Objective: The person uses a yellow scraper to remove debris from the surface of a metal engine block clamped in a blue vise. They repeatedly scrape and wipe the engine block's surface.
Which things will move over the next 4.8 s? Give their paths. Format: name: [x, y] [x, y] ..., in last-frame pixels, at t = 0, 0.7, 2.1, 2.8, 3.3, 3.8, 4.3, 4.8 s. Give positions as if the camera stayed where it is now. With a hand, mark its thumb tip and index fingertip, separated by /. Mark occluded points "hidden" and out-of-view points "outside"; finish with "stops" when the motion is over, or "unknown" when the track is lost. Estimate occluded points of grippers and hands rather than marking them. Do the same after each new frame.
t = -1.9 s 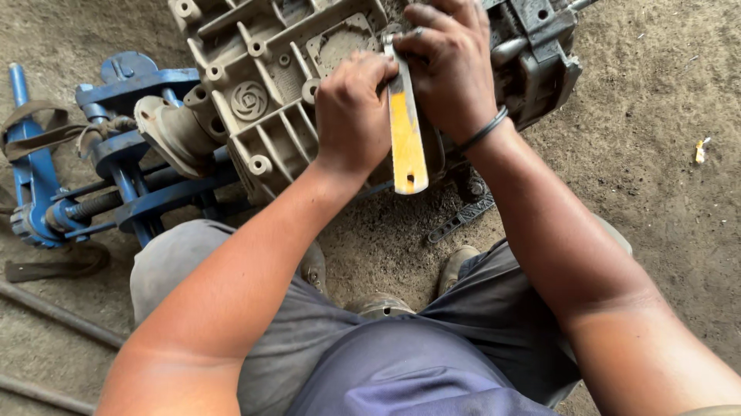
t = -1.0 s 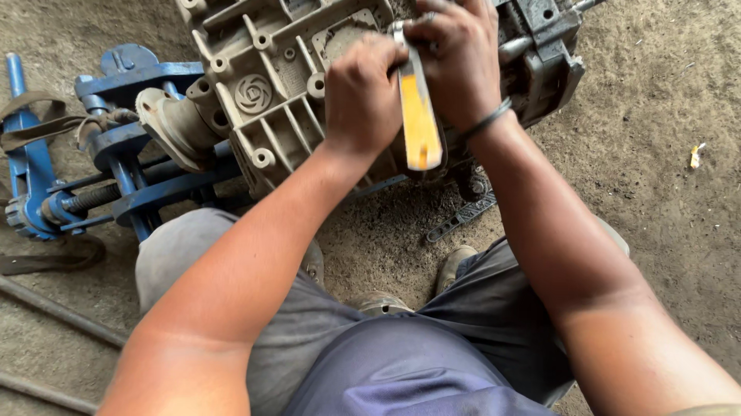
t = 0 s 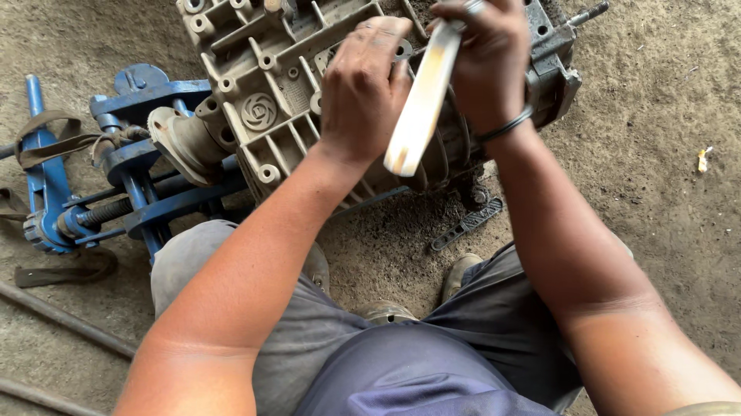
yellow metal scraper blade: [426, 95] [469, 20] [456, 7] [445, 6] outside [486, 15] outside outside
left hand: [406, 58]/[404, 30] [432, 100]/[406, 26] [378, 52]/[367, 54] [380, 52]/[367, 56] [381, 52]/[369, 53] [379, 52]/[371, 61] [380, 51]/[373, 54] [382, 54]/[374, 61]
right hand: [441, 24]/[436, 18] outside/[471, 13] outside [435, 6]/[434, 5] [412, 2]/outside [432, 42]/[432, 32] [418, 12]/[425, 12] [425, 23]/[431, 18]

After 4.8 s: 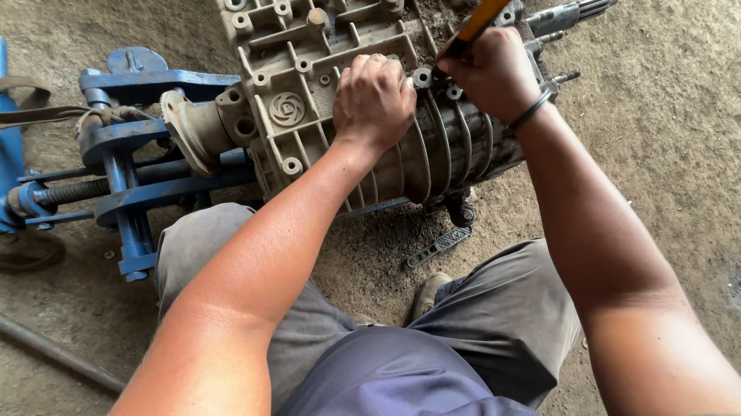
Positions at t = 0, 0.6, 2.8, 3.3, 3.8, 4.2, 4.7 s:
yellow metal scraper blade: [475, 25] [447, 12] hidden [427, 16] [426, 14] [435, 15] [445, 10]
right hand: [445, 60]/[449, 56] [435, 17]/[436, 23] unknown

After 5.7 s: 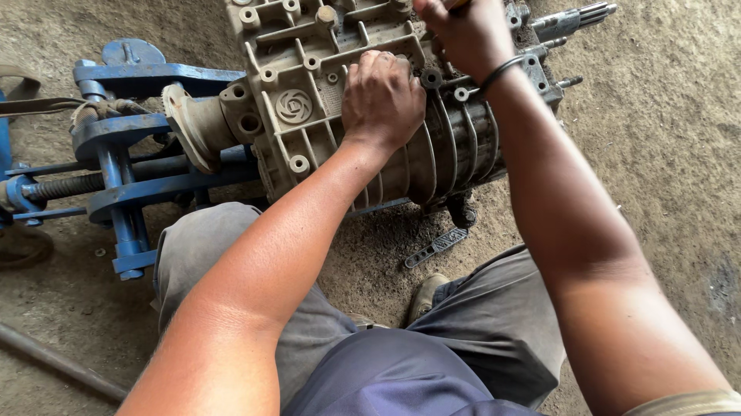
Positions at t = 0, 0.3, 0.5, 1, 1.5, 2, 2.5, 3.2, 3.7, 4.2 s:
yellow metal scraper blade: [454, 5] [452, 5] [454, 2] [462, 10] [464, 9] [464, 15] [491, 23] [470, 24] [469, 25] [478, 39]
right hand: [415, 2]/[433, 35] [412, 10]/[434, 23] [411, 1]/[435, 25] [412, 14]/[440, 39] [420, 14]/[439, 35] [428, 13]/[438, 31] [462, 47]/[461, 45] [444, 44]/[449, 44] [458, 45]/[466, 50] [466, 37]/[466, 53]

